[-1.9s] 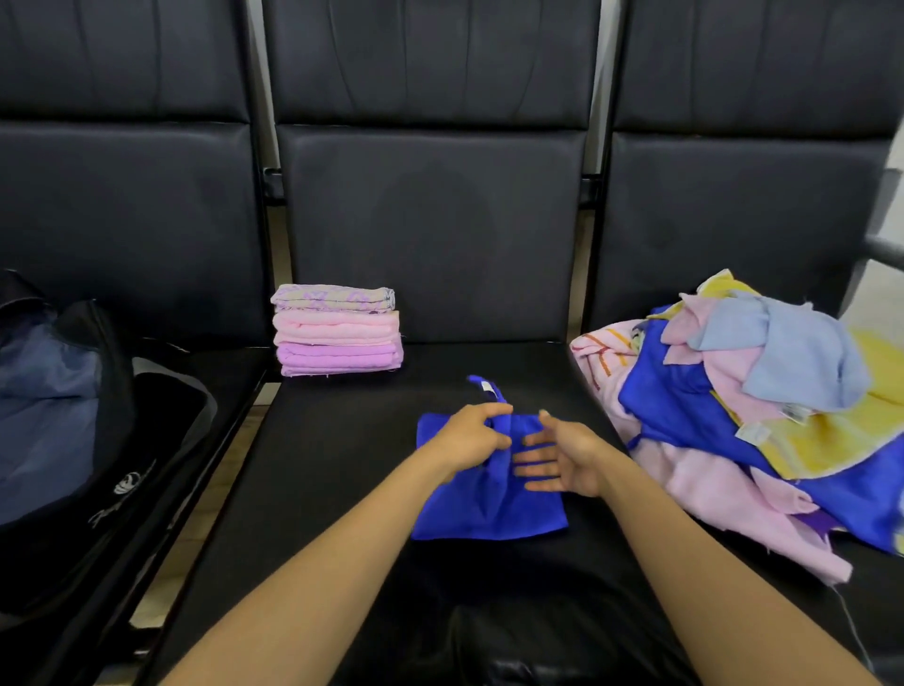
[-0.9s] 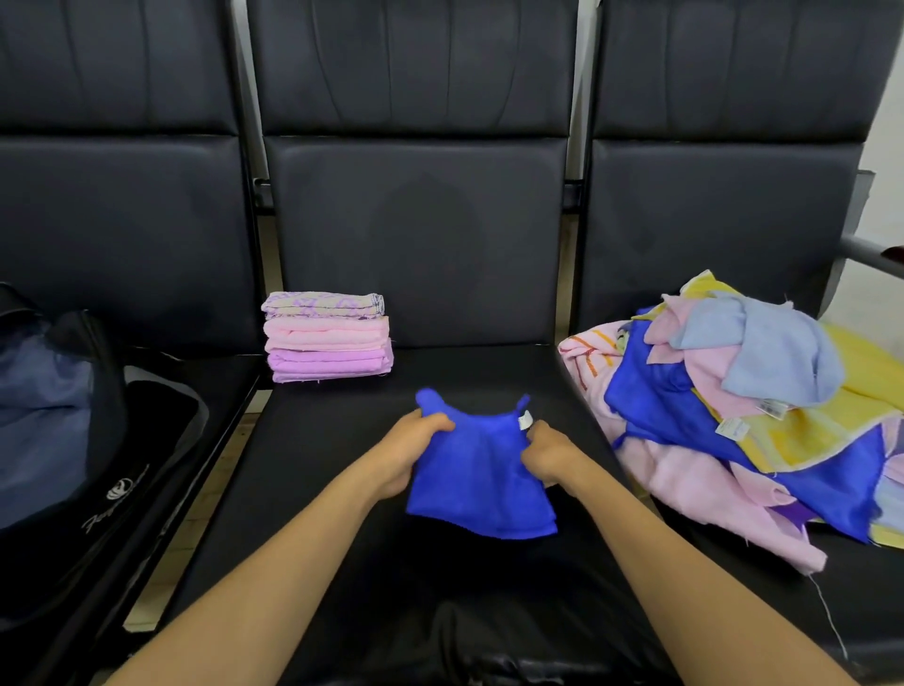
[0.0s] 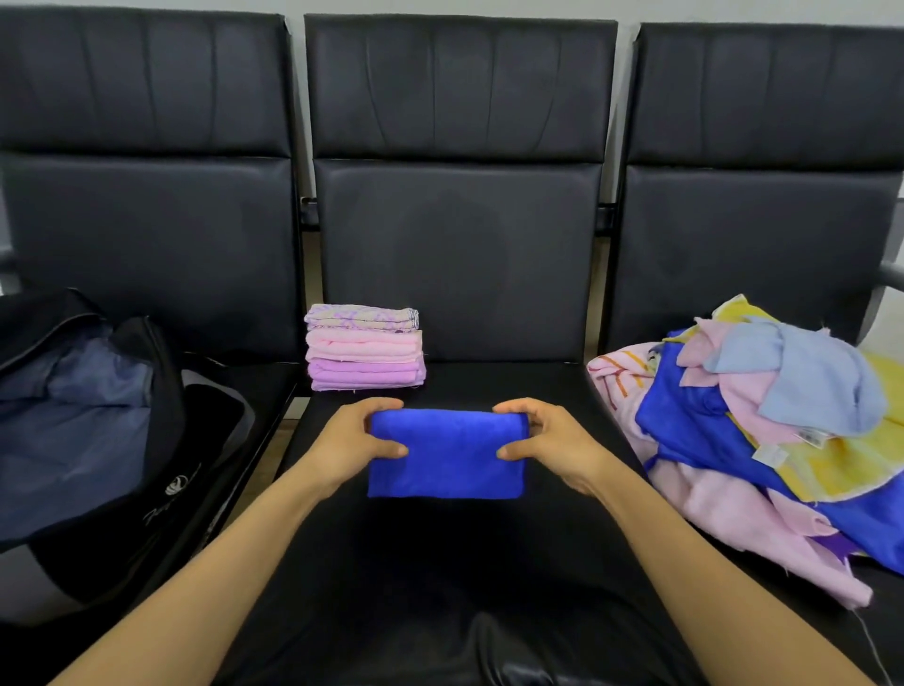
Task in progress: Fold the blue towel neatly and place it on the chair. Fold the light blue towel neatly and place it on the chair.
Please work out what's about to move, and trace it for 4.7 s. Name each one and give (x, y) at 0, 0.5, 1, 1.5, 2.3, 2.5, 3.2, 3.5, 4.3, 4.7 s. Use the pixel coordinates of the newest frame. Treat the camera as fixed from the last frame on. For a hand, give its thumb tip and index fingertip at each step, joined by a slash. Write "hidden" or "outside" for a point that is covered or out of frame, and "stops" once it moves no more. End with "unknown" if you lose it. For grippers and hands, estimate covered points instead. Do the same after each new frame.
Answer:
blue towel: (446, 453) (444, 426) (425, 414) (365, 280) (360, 308) stops
light blue towel: (805, 372) (805, 372) (805, 372) (805, 372) (805, 372) (805, 372) (802, 371) (817, 369) (503, 479) (474, 467)
left hand: (405, 455)/(405, 407) (395, 410)/(387, 398) (370, 435)/(381, 400) (312, 290)/(323, 268) (421, 343)/(431, 335) (538, 382)/(547, 373) (734, 380)/(748, 357) (768, 344)/(788, 341) (379, 429)/(387, 428) (459, 454)/(459, 398)
right hand: (497, 454)/(491, 414) (496, 400)/(495, 394) (477, 420)/(465, 398) (418, 290)/(407, 268) (497, 336)/(495, 323) (621, 369)/(620, 361) (777, 439)/(778, 412) (787, 417)/(821, 391) (533, 419)/(512, 436) (459, 392)/(445, 406)

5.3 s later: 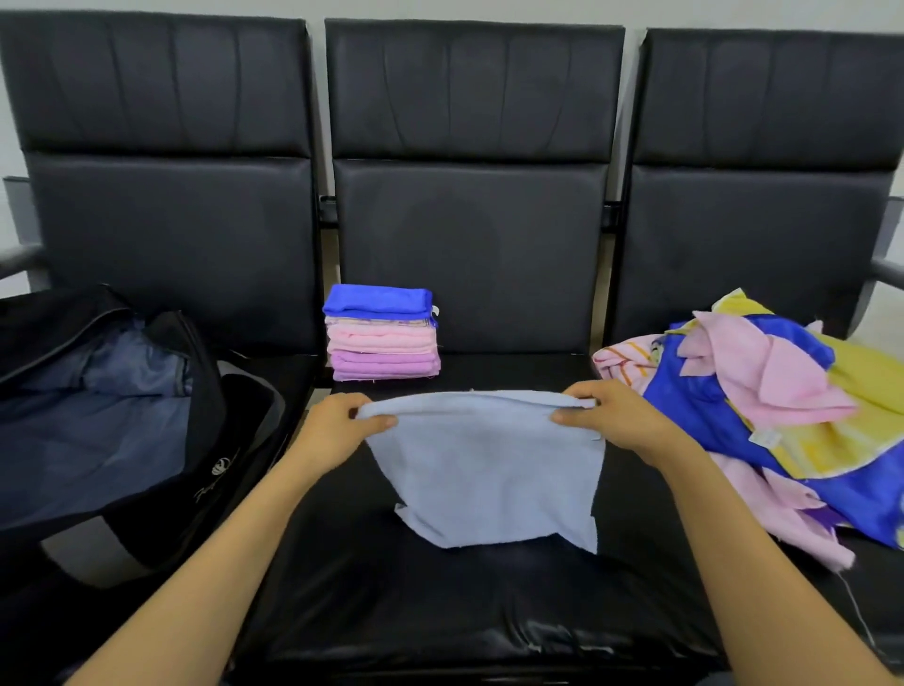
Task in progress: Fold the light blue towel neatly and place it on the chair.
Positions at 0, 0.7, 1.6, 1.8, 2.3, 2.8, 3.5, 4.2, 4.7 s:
light blue towel: (487, 464) (486, 350) (482, 470) (477, 469) (474, 468) (520, 486) (522, 475) (466, 429) (468, 423)
left hand: (395, 416)/(381, 425) (379, 341)/(391, 333) (408, 421)/(394, 435) (406, 422)/(394, 427) (414, 427)/(396, 412) (539, 440)/(549, 428) (508, 456)/(506, 453) (442, 404)/(440, 378) (435, 422)/(438, 405)
right hand: (553, 413)/(550, 413) (587, 342)/(575, 330) (560, 445)/(561, 454) (549, 446)/(558, 456) (518, 469)/(514, 462) (550, 449)/(543, 466) (554, 473)/(540, 469) (491, 426)/(485, 399) (493, 425)/(501, 412)

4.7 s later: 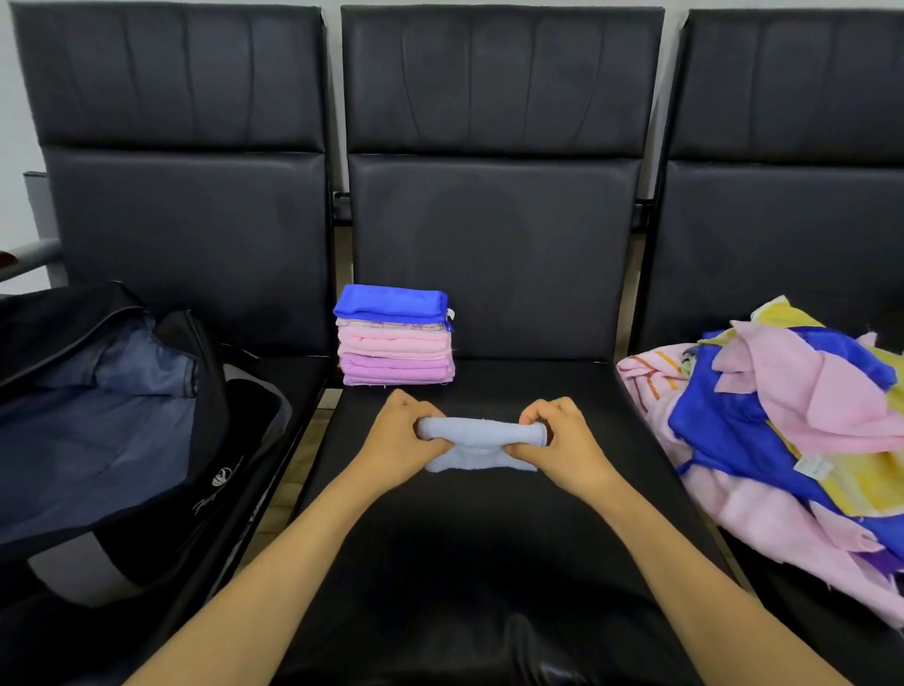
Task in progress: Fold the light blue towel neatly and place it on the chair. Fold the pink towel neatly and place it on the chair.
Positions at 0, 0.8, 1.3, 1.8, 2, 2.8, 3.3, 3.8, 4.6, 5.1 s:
light blue towel: (482, 441) (447, 340) (392, 283) (395, 292) stops
pink towel: (812, 388) (812, 388) (812, 388) (812, 388) (812, 388) (779, 398) (699, 406) (499, 442) (487, 440) (500, 467)
left hand: (446, 437)/(450, 419) (411, 350)/(424, 329) (355, 292)/(370, 280) (396, 301)/(405, 290) (475, 336)/(481, 326) (771, 416)/(772, 404) (687, 358)/(695, 348) (427, 411)/(446, 387) (403, 371)/(415, 361) (399, 456)/(406, 461)
right hand: (508, 443)/(517, 429) (479, 351)/(469, 329) (419, 284)/(417, 278) (465, 296)/(468, 280) (547, 328)/(548, 315) (816, 446)/(820, 428) (821, 358)/(810, 357) (610, 371)/(600, 356) (598, 369)/(589, 363) (581, 465)/(582, 472)

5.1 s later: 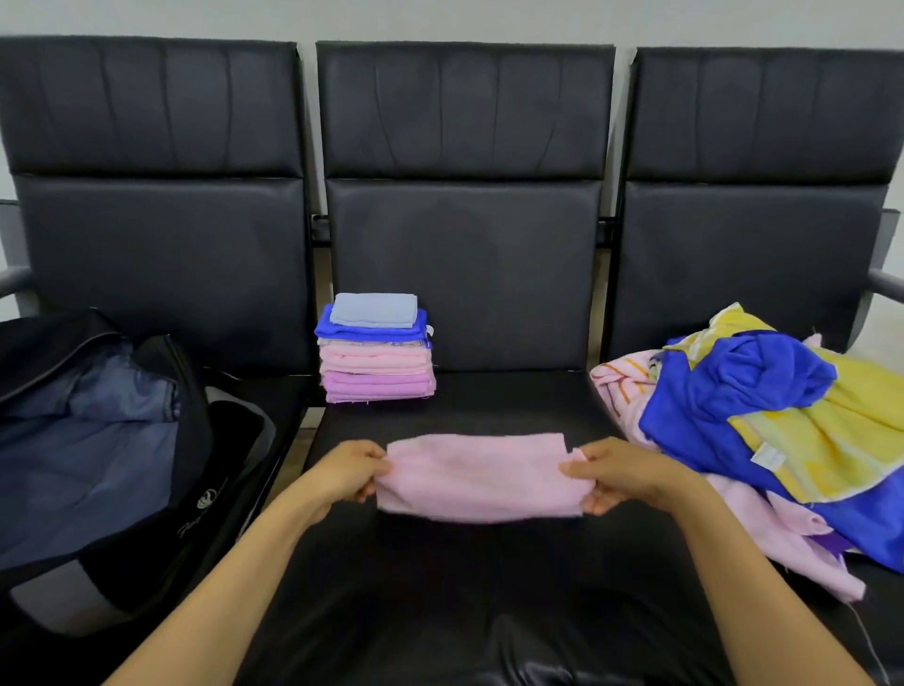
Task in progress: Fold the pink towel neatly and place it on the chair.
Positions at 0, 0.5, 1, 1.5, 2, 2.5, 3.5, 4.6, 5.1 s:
pink towel: (483, 477) (496, 530) (498, 529) (475, 520) (504, 525) (506, 528) (477, 461) (424, 379) (376, 292)
left hand: (384, 469)/(391, 474) (405, 484)/(399, 492) (419, 511)/(388, 494) (435, 451)/(429, 450) (467, 503)/(457, 482) (473, 507)/(475, 516) (460, 465)/(456, 422) (383, 384)/(396, 367) (330, 300)/(349, 286)
right hand: (558, 468)/(559, 476) (573, 501)/(582, 499) (556, 486)/(565, 469) (505, 477)/(500, 486) (542, 522)/(536, 512) (546, 523)/(542, 516) (500, 463)/(493, 421) (451, 378)/(446, 365) (402, 292)/(393, 285)

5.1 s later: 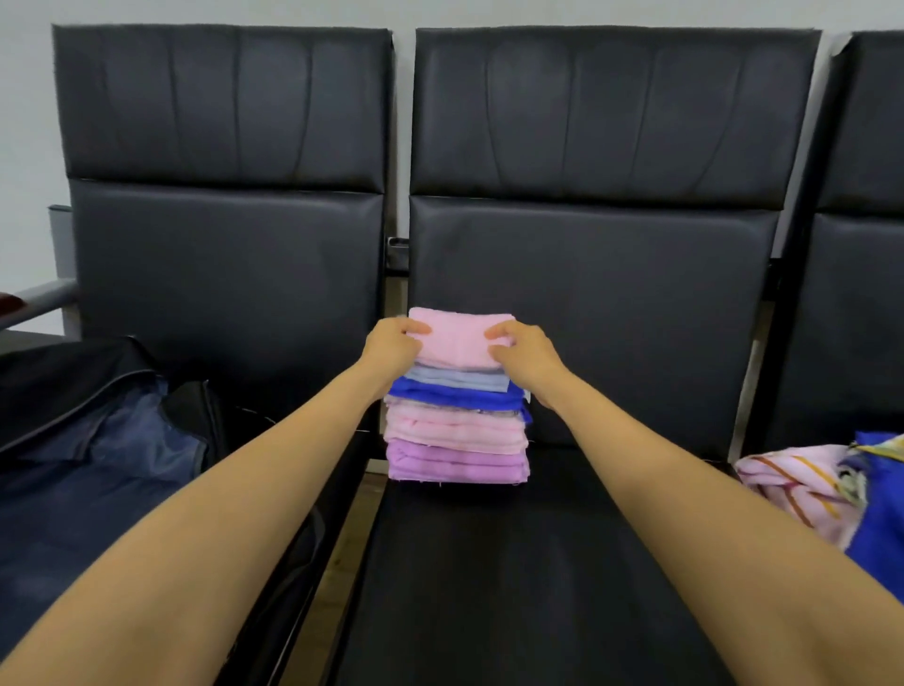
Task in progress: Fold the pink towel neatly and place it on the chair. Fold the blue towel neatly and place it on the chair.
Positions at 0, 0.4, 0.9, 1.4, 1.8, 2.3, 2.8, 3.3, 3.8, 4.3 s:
blue towel: outside outside outside outside outside (753, 604) outside outside (646, 678) outside
left hand: (405, 348)/(429, 332) (426, 353)/(441, 341) (776, 548)/(788, 536) outside outside (790, 485)/(794, 481) (691, 628)/(712, 641) (603, 552)/(641, 560) (573, 645)/(556, 582) (441, 527)/(456, 548)
right hand: (498, 345)/(484, 333) (524, 359)/(518, 338) outside outside outside (795, 595)/(781, 524) outside/(634, 604) (691, 622)/(701, 612) (848, 593)/(834, 568) (854, 667)/(843, 683)

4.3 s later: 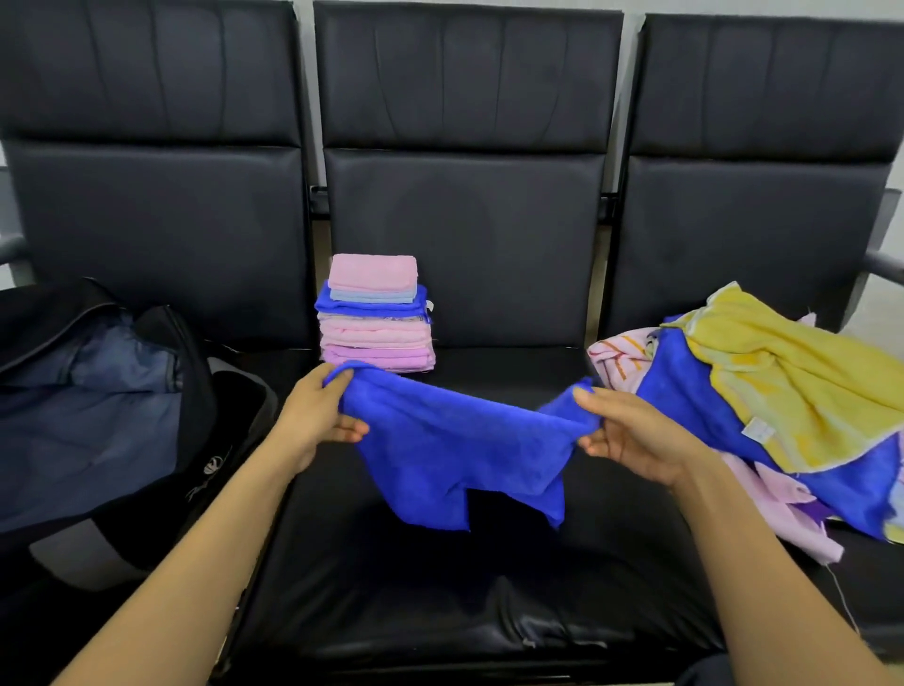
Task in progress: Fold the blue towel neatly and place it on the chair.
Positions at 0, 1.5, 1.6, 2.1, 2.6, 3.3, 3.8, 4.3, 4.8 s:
blue towel: (459, 446) (478, 483) (474, 486) (476, 485) (446, 462) (450, 471) (513, 485) (515, 478) (505, 453)
left hand: (351, 367)/(361, 379) (381, 423)/(371, 432) (384, 445)/(370, 438) (376, 431)/(348, 423) (350, 444)/(359, 422) (383, 441)/(385, 399) (533, 456)/(533, 415) (463, 466)/(437, 452) (495, 425)/(508, 422)
right hand: (566, 396)/(563, 406) (582, 457)/(592, 460) (574, 461)/(587, 468) (579, 456)/(596, 449) (518, 495)/(500, 466) (494, 488)/(493, 453) (555, 449)/(548, 464) (556, 462)/(560, 460) (530, 416)/(530, 448)

